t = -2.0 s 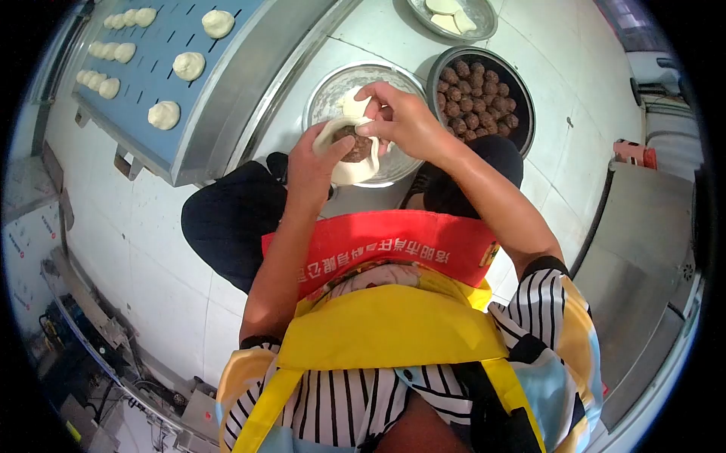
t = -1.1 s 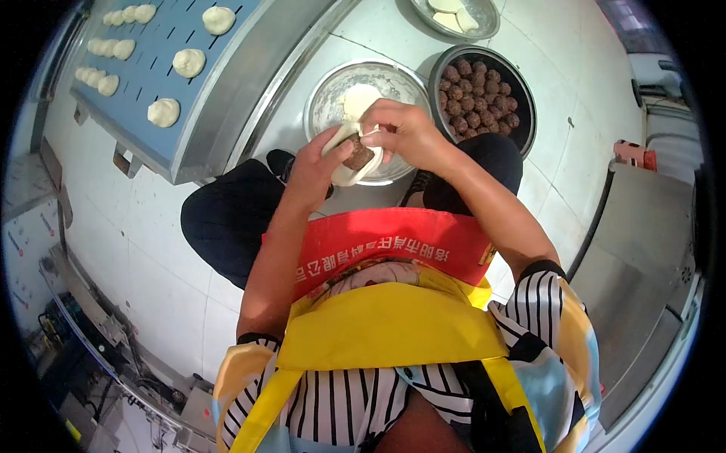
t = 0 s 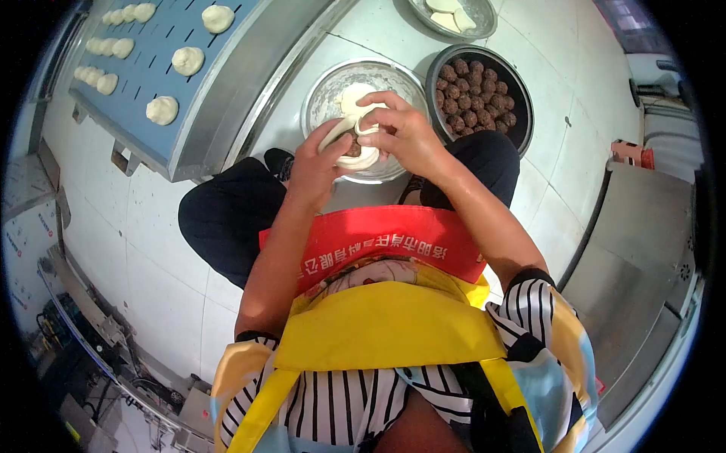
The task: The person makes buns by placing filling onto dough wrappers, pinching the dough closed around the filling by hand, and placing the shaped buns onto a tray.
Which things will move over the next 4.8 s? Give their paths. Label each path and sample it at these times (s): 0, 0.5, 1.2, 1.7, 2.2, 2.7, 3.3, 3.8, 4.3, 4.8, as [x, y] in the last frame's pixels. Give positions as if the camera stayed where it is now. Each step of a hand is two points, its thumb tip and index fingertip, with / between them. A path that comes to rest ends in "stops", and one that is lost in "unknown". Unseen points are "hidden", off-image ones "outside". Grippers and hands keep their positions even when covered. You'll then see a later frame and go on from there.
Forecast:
meat-filled white bun: [351, 144] [353, 148] [349, 128] [350, 126] [349, 145] [342, 158] [342, 160] [335, 150] [355, 148] [363, 150]
left hand: [347, 136]/[348, 123] [349, 141]/[349, 128] [348, 118]/[347, 105] [319, 119]/[331, 103] [306, 113]/[350, 112] [317, 107]/[351, 121] [320, 106]/[353, 125] [305, 113]/[342, 119] [331, 106]/[354, 110] [325, 103]/[368, 109]
right hand: [363, 140]/[364, 131] [359, 145]/[359, 136] [366, 132]/[370, 116] [365, 114]/[366, 108] [357, 142]/[357, 131] [349, 155]/[345, 142] [344, 161]/[346, 148] [343, 166]/[331, 112] [333, 153]/[336, 113] [339, 169]/[334, 120]

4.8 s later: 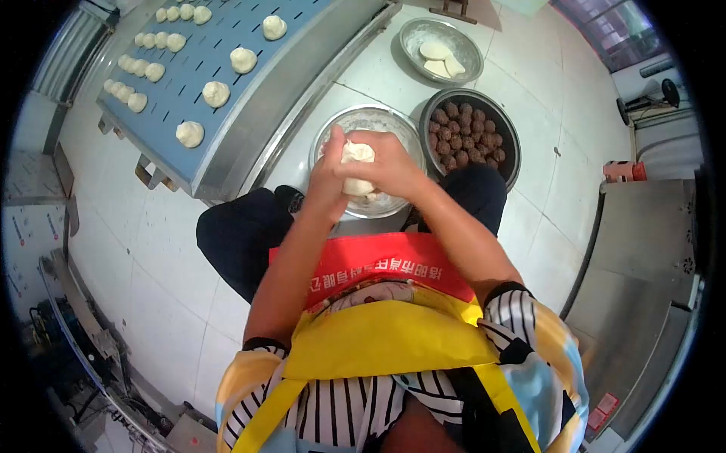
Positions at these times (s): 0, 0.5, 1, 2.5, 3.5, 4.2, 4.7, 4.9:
meat-filled white bun: [358, 166] [350, 171] [348, 167] [352, 166] [349, 171] [341, 164] [343, 176] [329, 160]
left hand: [330, 129]/[363, 137] [319, 132]/[354, 140] [319, 136]/[349, 140] [321, 142]/[348, 143] [347, 155]/[344, 146] [309, 143]/[335, 144] [306, 149]/[355, 156] [299, 155]/[328, 134]
right hand: [339, 177]/[337, 143] [331, 186]/[331, 162] [326, 170]/[329, 149] [329, 166]/[329, 152] [327, 165]/[319, 149] [337, 167]/[350, 133] [342, 158]/[350, 146] [346, 154]/[349, 141]

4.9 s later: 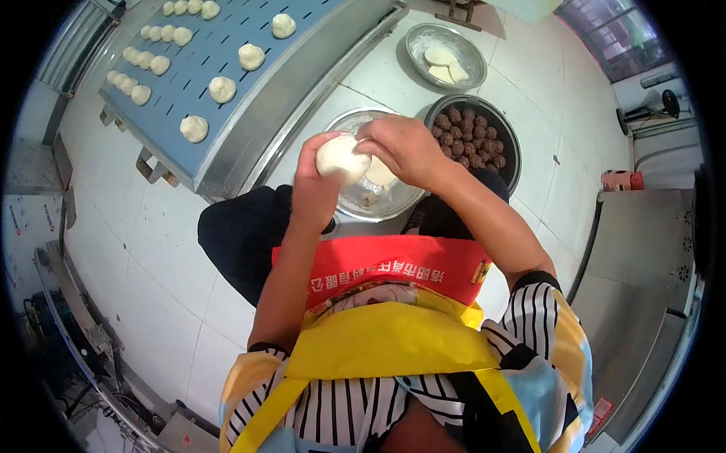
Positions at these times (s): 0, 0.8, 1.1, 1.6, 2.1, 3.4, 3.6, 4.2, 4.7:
meat-filled white bun: [341, 160] [343, 151] [351, 161] [361, 159] [365, 144] [349, 156] [355, 154] [350, 164] [349, 165]
left hand: [313, 153]/[339, 133] [335, 148]/[335, 128] [316, 139]/[358, 137] [317, 130]/[364, 135] [328, 116]/[372, 124] [309, 124]/[365, 129] [317, 125]/[365, 130] [316, 130]/[362, 133] [318, 131]/[362, 138]
right hand: [359, 154]/[362, 142] [379, 128]/[369, 127] [357, 169]/[345, 123] [348, 187]/[350, 137] [344, 161]/[361, 120] [334, 170]/[338, 131] [340, 170]/[341, 130] [339, 185]/[338, 133] [338, 188]/[337, 129]

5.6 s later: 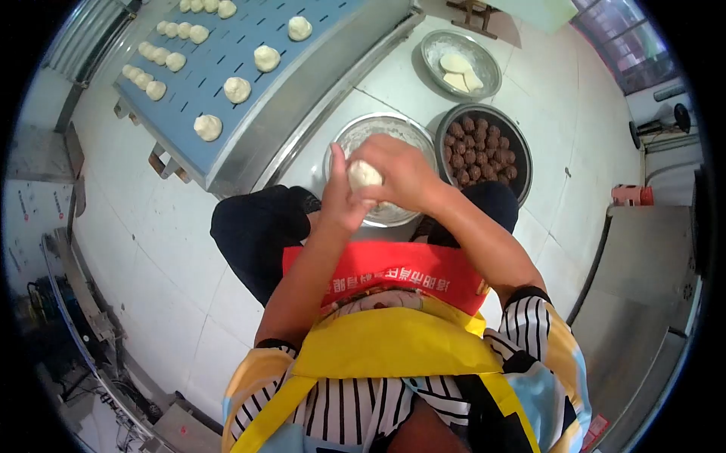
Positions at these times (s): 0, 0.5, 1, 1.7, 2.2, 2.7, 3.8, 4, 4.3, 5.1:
meat-filled white bun: [364, 178] [343, 109] [334, 3] stops
left hand: [325, 142]/[372, 147] [298, 85]/[345, 82] [272, 105]/[258, 93] [270, 106]/[258, 102] [269, 108]/[258, 108] [269, 105]/[258, 106] [276, 119]/[261, 111] [282, 134]/[269, 123] [285, 151]/[273, 138] [270, 188]/[258, 165]
right hand: [362, 196]/[359, 160] [348, 121]/[326, 87] [334, 6]/outside [334, 14]/[320, 8] [324, 14]/[317, 1] [324, 12]/outside [436, 360]/[377, 343] [464, 404]/[421, 391] [422, 363]/[385, 343] outside

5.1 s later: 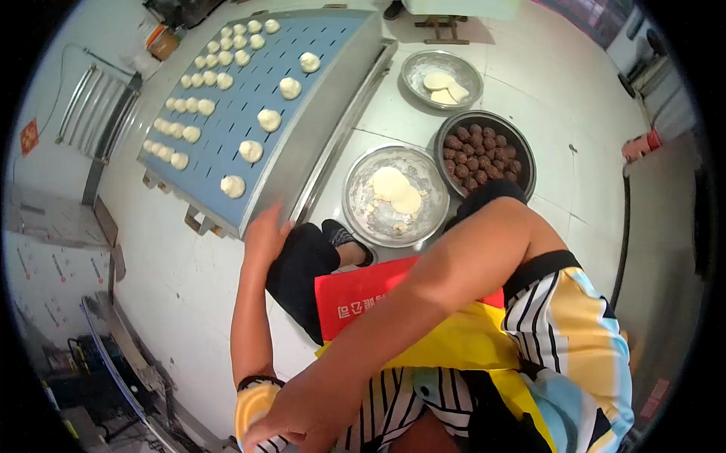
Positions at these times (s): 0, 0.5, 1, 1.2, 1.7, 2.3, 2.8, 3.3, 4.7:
round dough wrapper: [406, 200] [406, 200] [406, 200] [406, 200] [400, 203] [396, 188] [384, 154] [382, 160] [364, 189]
brown meat filling ball: hidden hidden hidden hidden hidden hidden hidden [510, 181] [365, 182]
left hand: [290, 224]/[277, 207] [298, 268]/[289, 250] [304, 268]/[302, 251] [324, 224]/[324, 210] [347, 164]/[346, 150] [349, 141]/[350, 146] [363, 141]/[383, 134] [369, 147]/[382, 144] [330, 178]/[361, 163]
right hand: outside outside [412, 283]/[356, 293] [388, 204]/[389, 205] [394, 196]/[388, 182] [395, 167]/[391, 167] [402, 155]/[405, 142] [509, 180]/[517, 174] [374, 193]/[363, 167]

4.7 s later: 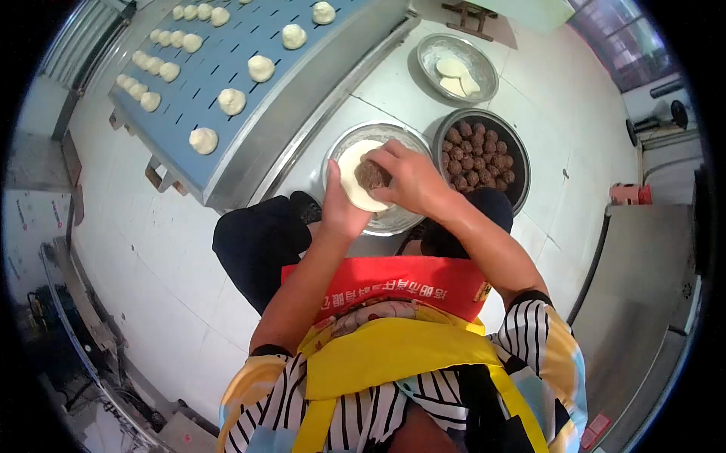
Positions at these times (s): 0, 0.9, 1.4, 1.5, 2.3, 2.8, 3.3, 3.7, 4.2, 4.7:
round dough wrapper: [362, 177] [375, 203] [376, 201] [376, 205] [375, 198] [373, 199] [376, 200] [379, 202] [374, 199] [370, 201]
brown meat filling ball: [370, 174] [375, 193] [376, 193] [377, 199] [378, 198] [375, 197] [372, 204] [373, 201] [370, 194] [367, 198]
left hand: [327, 159]/[368, 148] [374, 192]/[370, 171] [376, 191]/[370, 172] [375, 191]/[373, 174] [376, 190]/[371, 176] [369, 189]/[368, 174] [371, 189]/[372, 180] [371, 181]/[373, 169] [374, 189]/[371, 175] [368, 191]/[367, 178]
right hand: [378, 190]/[372, 156] [385, 170]/[389, 171] [388, 180]/[390, 177] [387, 182]/[389, 177] [387, 186]/[384, 180] [387, 186]/[389, 183] [382, 196]/[383, 187] [381, 193]/[387, 188] [384, 194]/[387, 183] [379, 194]/[380, 188]

